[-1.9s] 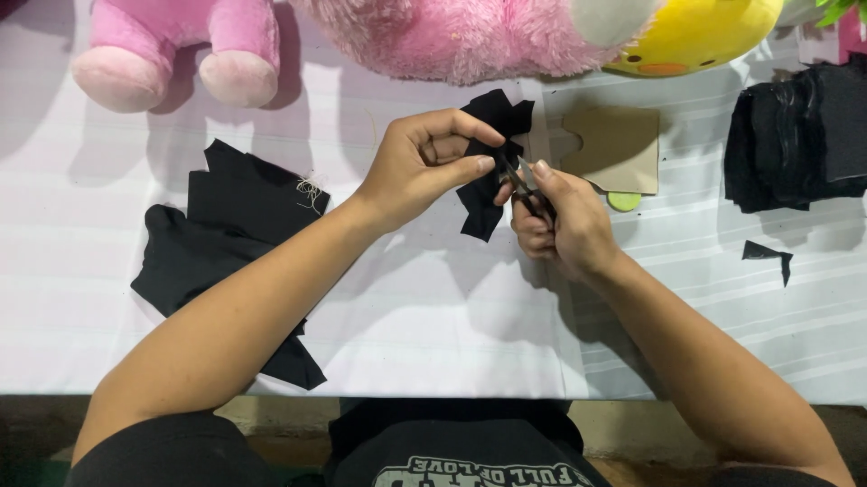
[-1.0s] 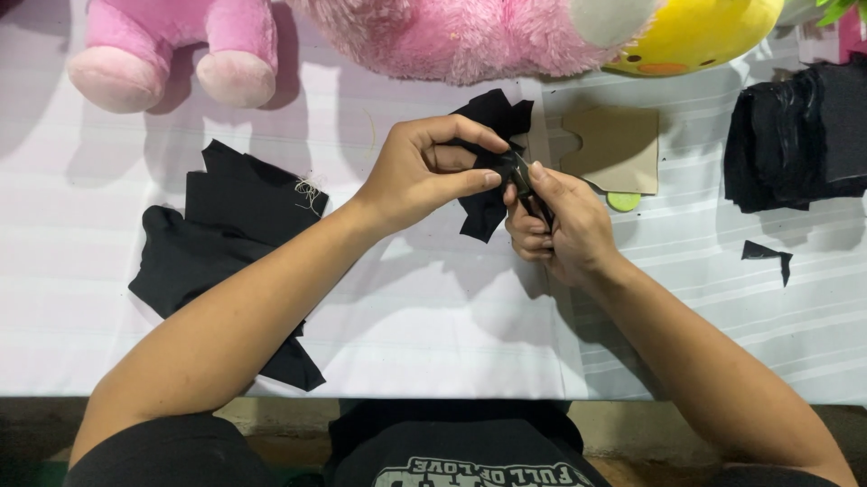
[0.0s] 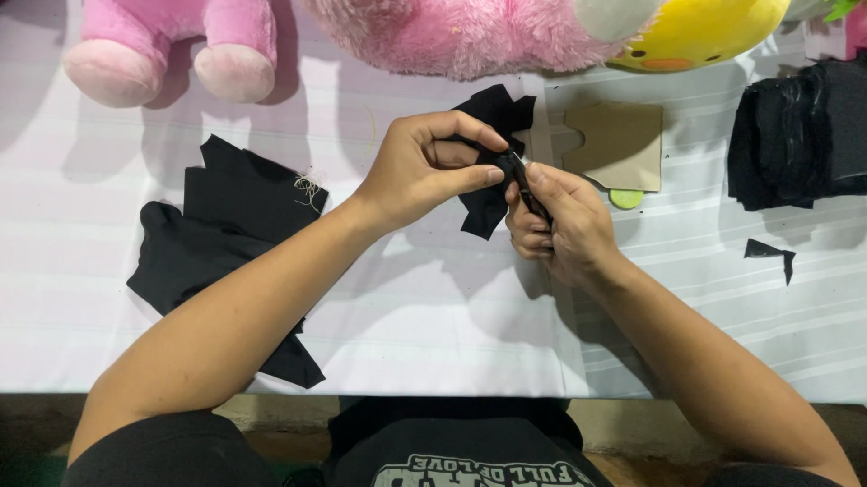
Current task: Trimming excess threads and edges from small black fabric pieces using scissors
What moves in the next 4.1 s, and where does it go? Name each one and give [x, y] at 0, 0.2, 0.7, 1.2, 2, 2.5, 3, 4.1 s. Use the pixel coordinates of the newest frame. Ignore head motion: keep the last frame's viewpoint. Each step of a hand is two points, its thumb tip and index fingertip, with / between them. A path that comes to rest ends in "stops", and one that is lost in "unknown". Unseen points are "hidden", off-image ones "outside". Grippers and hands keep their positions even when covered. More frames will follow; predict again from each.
left hand: [490, 173]/[498, 146] [491, 173]/[497, 145] [490, 173]/[499, 143] [495, 165]/[502, 143] [493, 174]/[511, 153] [486, 169]/[512, 140] [488, 182]/[515, 142] [484, 186]/[511, 148]
right hand: [535, 164]/[508, 191] [534, 165]/[508, 191] [534, 166]/[508, 192] [533, 167]/[507, 193] [538, 165]/[510, 193] [534, 170]/[512, 199] [526, 177]/[515, 207] [522, 178]/[524, 217]

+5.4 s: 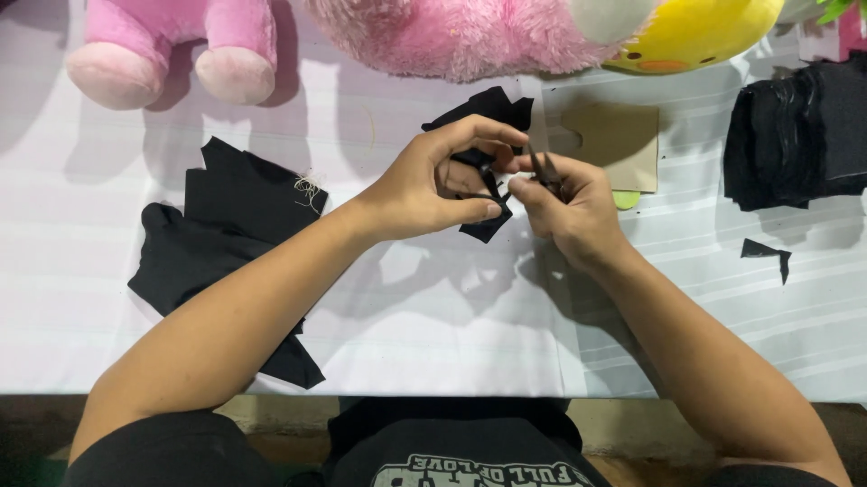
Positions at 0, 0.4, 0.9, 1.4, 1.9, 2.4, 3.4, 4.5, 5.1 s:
small black thread snips: [546, 173] [547, 190] [563, 186] [564, 182] [557, 176] [530, 195] stops
small black fabric piece: [486, 192] [487, 199] [488, 199] [483, 190] [480, 184] [468, 183] [471, 187] stops
left hand: [493, 207]/[520, 137] [494, 209]/[520, 133] [495, 175]/[507, 159] [485, 164]/[494, 148] [490, 166]/[500, 145] [484, 152]/[495, 129] [497, 165]/[506, 136] [499, 172]/[508, 137] [500, 175]/[506, 136]
right hand: [513, 181]/[506, 172] [509, 206]/[506, 198] [518, 175]/[520, 176] [523, 171]/[521, 179] [524, 170]/[521, 174] [533, 174]/[503, 200] [526, 172]/[500, 189] [525, 171]/[504, 194] [526, 170]/[506, 194]

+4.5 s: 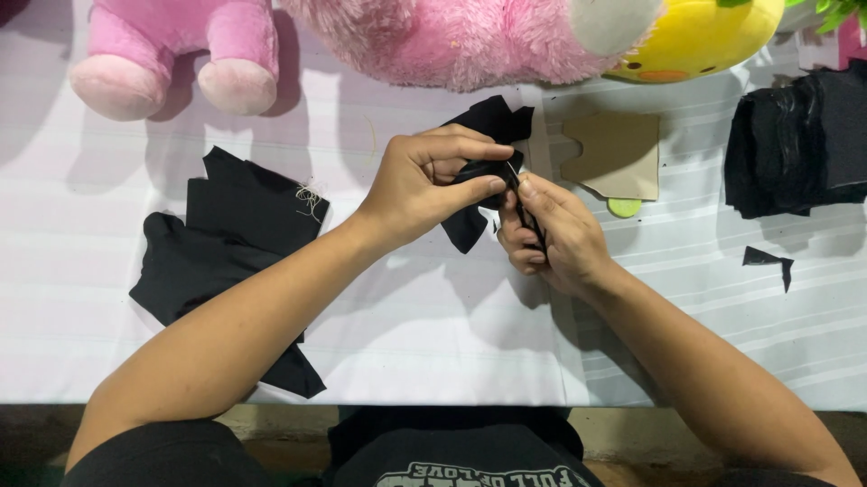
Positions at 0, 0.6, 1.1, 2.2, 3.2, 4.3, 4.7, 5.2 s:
small black thread snips: [527, 208] [527, 207] [531, 209] [530, 209] [529, 211] [540, 181] [548, 188] [573, 170]
small black fabric piece: [473, 200] [473, 203] [473, 203] [473, 204] [474, 206] [474, 207] [478, 202] [482, 161]
left hand: [500, 183]/[508, 149] [501, 186]/[506, 147] [501, 188]/[507, 146] [503, 189]/[509, 147] [501, 193]/[505, 151] [492, 220]/[512, 116] [488, 213]/[511, 119] [459, 165]/[482, 134]
right hand: [526, 181]/[505, 204] [527, 180]/[507, 204] [530, 180]/[510, 205] [526, 180]/[508, 205] [526, 182]/[510, 208] [517, 189]/[515, 209] [513, 197]/[513, 199] [534, 180]/[526, 185]

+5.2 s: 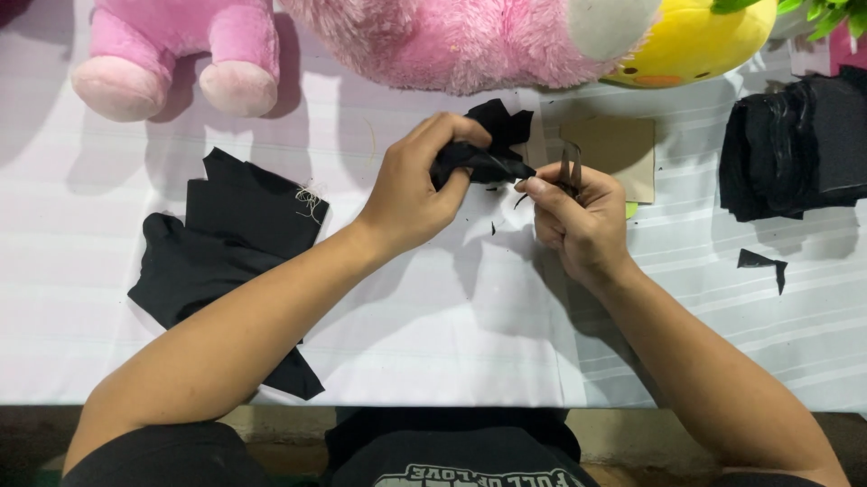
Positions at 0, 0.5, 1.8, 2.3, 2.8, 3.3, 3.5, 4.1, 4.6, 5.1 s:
small black thread snips: [570, 173] [572, 195] [558, 195] [554, 196] [550, 198] [553, 201] [551, 203] [553, 207] [536, 218] [572, 214]
small black fabric piece: [481, 164] [501, 173] [496, 180] [497, 195] [490, 167] [499, 195] [495, 186] [516, 211] [491, 188] [509, 161]
left hand: [459, 167]/[482, 137] [504, 179]/[491, 211] [489, 166]/[506, 149] [501, 178]/[514, 169] [481, 157]/[496, 133] [495, 170]/[512, 161] [495, 167]/[508, 145] [506, 234]/[516, 204] [485, 165]/[499, 143] [495, 187]/[501, 143]
right hand: [533, 182]/[524, 187] [532, 193]/[519, 193] [521, 195]/[512, 196] [516, 195]/[508, 196] [512, 197]/[510, 207] [512, 188]/[508, 189] [516, 189]/[511, 195] [543, 196]/[526, 143] [494, 212]/[497, 175] [550, 185]/[536, 162]

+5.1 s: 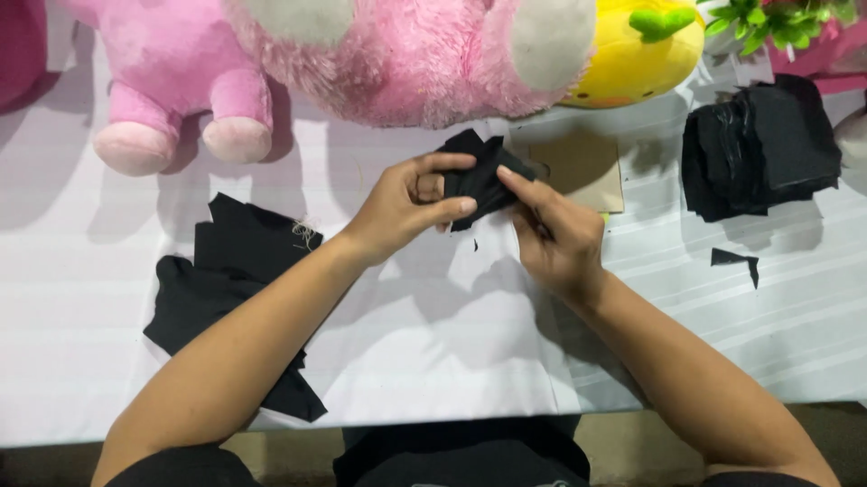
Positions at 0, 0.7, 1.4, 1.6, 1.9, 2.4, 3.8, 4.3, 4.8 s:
small black thread snips: [540, 227] [544, 214] [533, 204] [534, 194] [517, 217] [519, 193] [494, 232] stops
small black fabric piece: [481, 185] [482, 205] [469, 198] [454, 183] [440, 166] [443, 177] [448, 173] [453, 178] [454, 179]
left hand: [471, 209]/[474, 170] [465, 187]/[499, 167] [458, 196]/[488, 185] [458, 189]/[476, 167] [451, 180]/[463, 163] [445, 184]/[463, 168] [456, 181]/[462, 155] [467, 192]/[472, 159] [473, 199]/[477, 160]
right hand: [519, 203]/[503, 184] [520, 193]/[504, 178] [498, 197]/[489, 215] [512, 192]/[501, 195] [520, 199]/[479, 194] [528, 182]/[499, 151] [501, 212]/[469, 227] [501, 211]/[473, 217] [500, 211]/[473, 217]

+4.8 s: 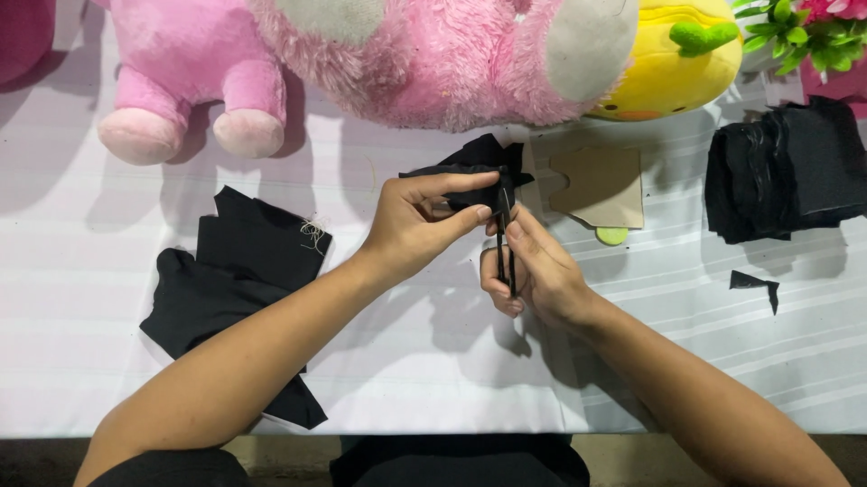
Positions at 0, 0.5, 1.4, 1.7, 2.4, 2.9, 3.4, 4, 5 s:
small black thread snips: [505, 243] [504, 243] [506, 236] [507, 236] [561, 220] [533, 247] [541, 240] [539, 233] [541, 229]
small black fabric piece: [469, 189] [467, 191] [467, 189] [466, 189] [490, 216] [473, 240] [480, 255] [467, 250] [469, 238]
left hand: [487, 211]/[495, 170] [486, 211]/[492, 171] [485, 214]/[491, 168] [482, 211]/[486, 167] [484, 211]/[506, 189] [501, 225]/[506, 181] [506, 250]/[518, 214] [491, 232]/[494, 227] [472, 219]/[483, 221]
right hand: [514, 224]/[485, 229] [512, 224]/[486, 227] [512, 223]/[486, 227] [511, 223]/[487, 227] [514, 213]/[513, 207] [503, 242]/[499, 249] [508, 234]/[505, 250] [503, 231]/[502, 235] [508, 214]/[506, 223]

